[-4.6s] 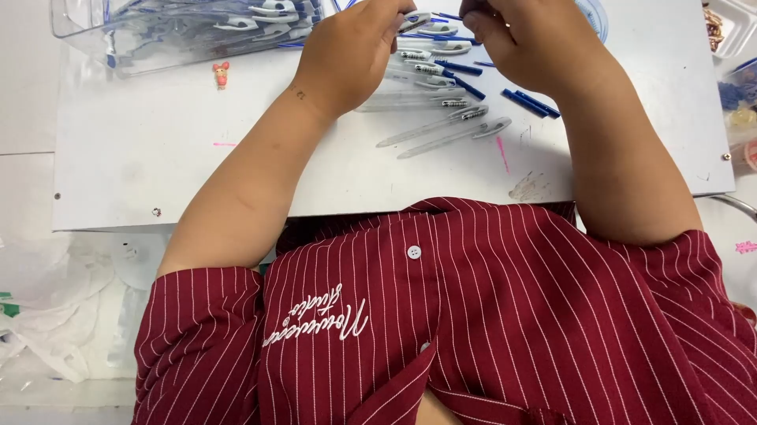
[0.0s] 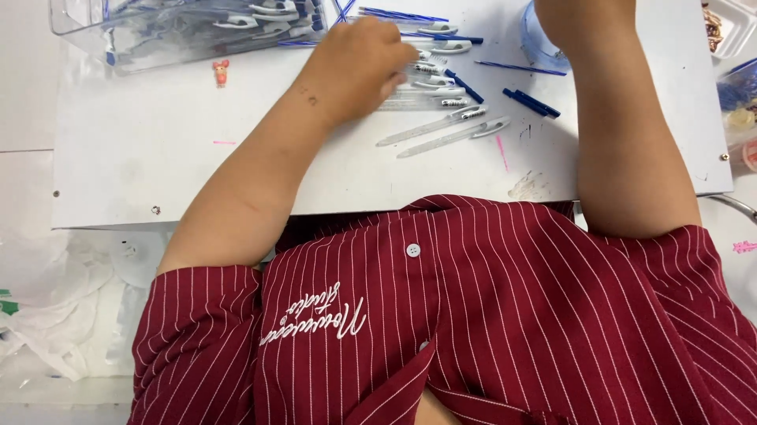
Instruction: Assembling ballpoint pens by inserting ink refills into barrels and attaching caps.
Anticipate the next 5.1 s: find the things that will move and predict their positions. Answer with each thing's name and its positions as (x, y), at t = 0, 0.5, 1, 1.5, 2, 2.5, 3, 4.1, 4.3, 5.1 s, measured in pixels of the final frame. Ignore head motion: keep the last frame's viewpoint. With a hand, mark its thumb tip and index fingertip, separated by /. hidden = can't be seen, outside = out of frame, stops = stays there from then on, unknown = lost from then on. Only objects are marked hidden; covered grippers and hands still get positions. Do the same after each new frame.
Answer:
clear pen barrel with white clip: (419, 67) (409, 71) (403, 72) (414, 40) (414, 28) (411, 35) (386, 6) (412, 20) (415, 29) (377, 6)
thin blue ink refill: (520, 67) (520, 67) hidden hidden hidden hidden (486, 64) (470, 18) (457, 28) hidden
left hand: (398, 67)/(410, 51) (388, 78)/(394, 65) (390, 80)/(401, 62) (398, 48)/(407, 34) (396, 37)/(415, 17) (394, 44)/(413, 24) (384, 18)/(386, 5) (396, 33)/(405, 17) (398, 40)/(407, 25) (383, 8)/outside

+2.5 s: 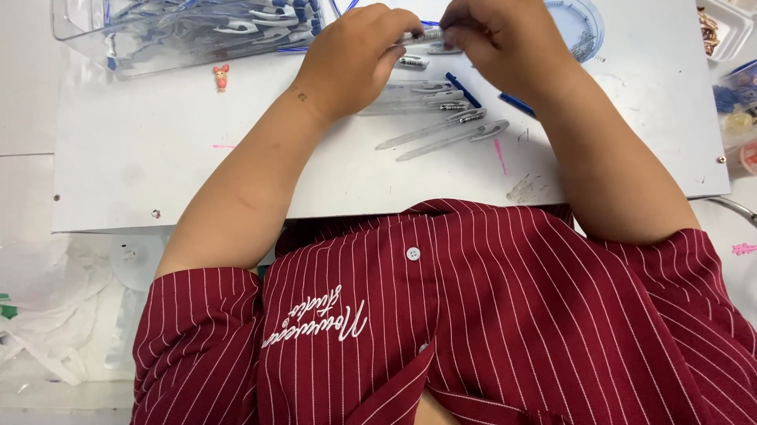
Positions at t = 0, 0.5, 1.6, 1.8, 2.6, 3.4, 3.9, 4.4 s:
clear pen barrel with white clip: (412, 37) (387, 7) (412, 22) (415, 31) (378, 7) (404, 17) (403, 18) (408, 24)
thin blue ink refill: hidden (486, 66) (471, 20) (457, 30) hidden hidden hidden hidden
dark blue pen cap: (464, 91) (464, 91) (464, 91) (464, 91) (464, 91) (464, 93) (462, 59) (459, 7)
left hand: (395, 45)/(414, 26) (385, 19)/(386, 7) (396, 34)/(405, 19) (398, 42)/(407, 26) (384, 9)/outside (397, 34)/(400, 10) (397, 33)/(402, 6) (403, 40)/(406, 13)
right hand: (450, 31)/(446, 25) (496, 64)/(498, 43) (476, 26)/(473, 16) (473, 34)/(470, 23) (471, 40)/(476, 25) (488, 101)/(480, 90) unknown

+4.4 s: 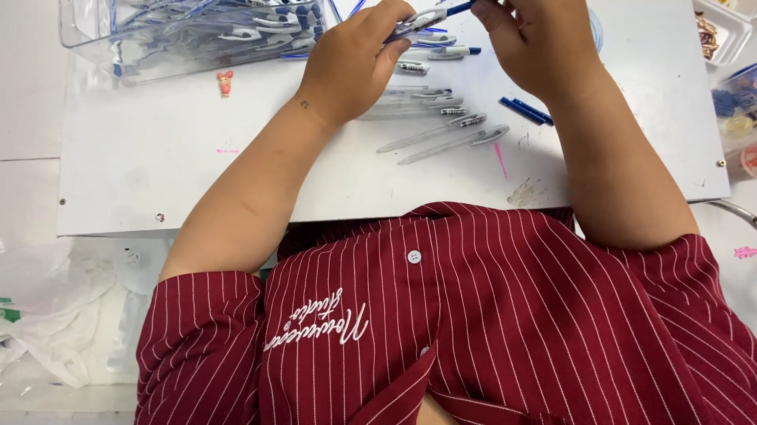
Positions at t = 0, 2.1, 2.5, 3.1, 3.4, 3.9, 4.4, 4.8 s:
left hand: (404, 41)/(407, 15) outside (396, 46)/(406, 27) (392, 76)/(413, 53) (393, 85)/(402, 71) (393, 87)/(412, 48) (399, 88)/(402, 71) (394, 85)/(394, 72)

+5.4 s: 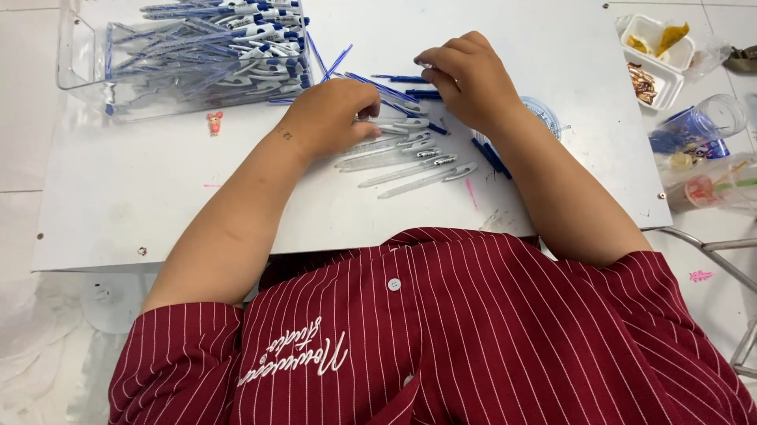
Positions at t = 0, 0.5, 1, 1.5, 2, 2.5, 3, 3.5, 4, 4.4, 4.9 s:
clear pen barrel with white clip: (383, 123) (395, 85) (387, 68) (383, 84) (392, 91) (394, 82) (403, 77) stops
clear pen barrel with white clip: (426, 65) (436, 64) (476, 61) stops
left hand: (375, 131)/(368, 117) (370, 96)/(374, 88) (361, 85)/(356, 78) (371, 97)/(355, 89) (380, 101)/(361, 96) (379, 92)/(366, 94) (381, 91)/(398, 68) (381, 97)/(403, 73) stops
right hand: (429, 74)/(420, 62) (451, 68)/(431, 52) (498, 47)/(474, 33) (516, 128)/(513, 123) (547, 124)/(546, 121) (531, 101)/(532, 89) (435, 94)/(430, 88) (433, 95)/(431, 89) (437, 94)/(435, 89) (446, 90)/(443, 82) (438, 95)/(438, 86)

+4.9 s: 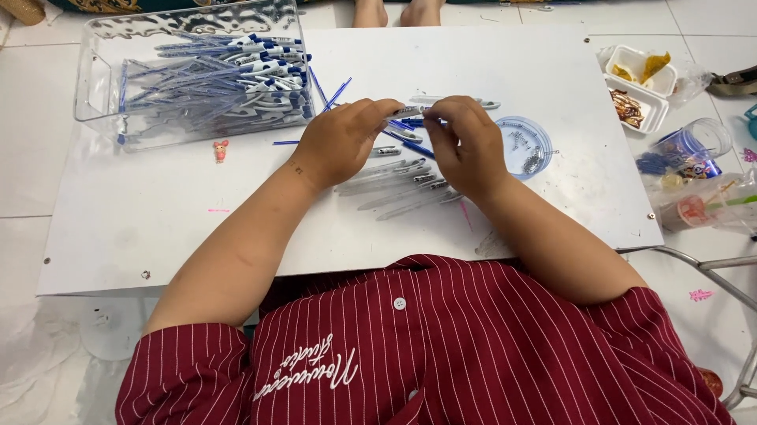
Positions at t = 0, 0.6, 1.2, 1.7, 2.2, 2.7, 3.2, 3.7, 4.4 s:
clear pen barrel with white clip: (400, 112) (401, 119) (387, 99) (392, 106) (391, 109) (394, 113) (383, 97) (386, 99) (377, 86)
thin blue ink refill: (416, 107) (416, 107) (416, 107) (416, 107) (416, 107) (416, 107) (416, 107) (416, 108) (443, 65)
dark blue pen cap: (459, 135) (459, 135) (459, 135) (443, 122) (428, 110) (434, 105) (432, 106) (447, 90) (494, 47)
left hand: (381, 124)/(397, 105) (381, 127)/(400, 109) (369, 112)/(381, 93) (373, 117)/(385, 99) (376, 119)/(387, 100) (380, 123)/(392, 102) (371, 111)/(380, 82) (369, 111)/(382, 89) (362, 102)/(370, 75)
right hand: (430, 122)/(430, 115) (433, 119)/(430, 107) (453, 116)/(452, 113) (454, 129)/(450, 122) (442, 112)/(438, 107) (441, 104)/(443, 99) (450, 120)/(426, 122) (451, 111)/(441, 107) (489, 72)/(484, 72)

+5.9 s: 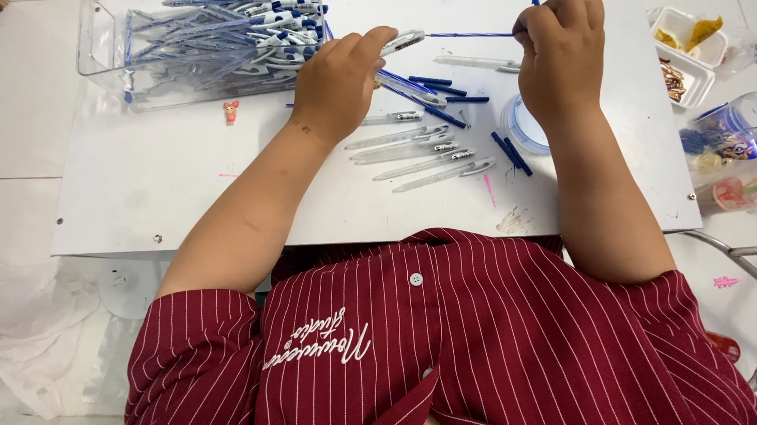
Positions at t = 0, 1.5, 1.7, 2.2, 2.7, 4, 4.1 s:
clear pen barrel with white clip: (396, 44) (416, 46) (423, 57) (426, 75) (426, 78) (425, 70) (430, 75)
dark blue pen cap: (536, 4) (478, 48) (479, 49) (477, 72) (469, 75) stops
left hand: (373, 59)/(391, 32) (394, 60)/(409, 36) (403, 70)/(418, 45) (402, 84)/(419, 67) (401, 85)/(415, 69) (407, 84)/(414, 61) (409, 86)/(414, 71)
right hand: (526, 22)/(519, 32) (489, 46)/(488, 41) (486, 47)/(487, 43) (469, 76)/(473, 63) (469, 79)/(472, 72) (474, 73)/(476, 59) (471, 72)/(472, 68)

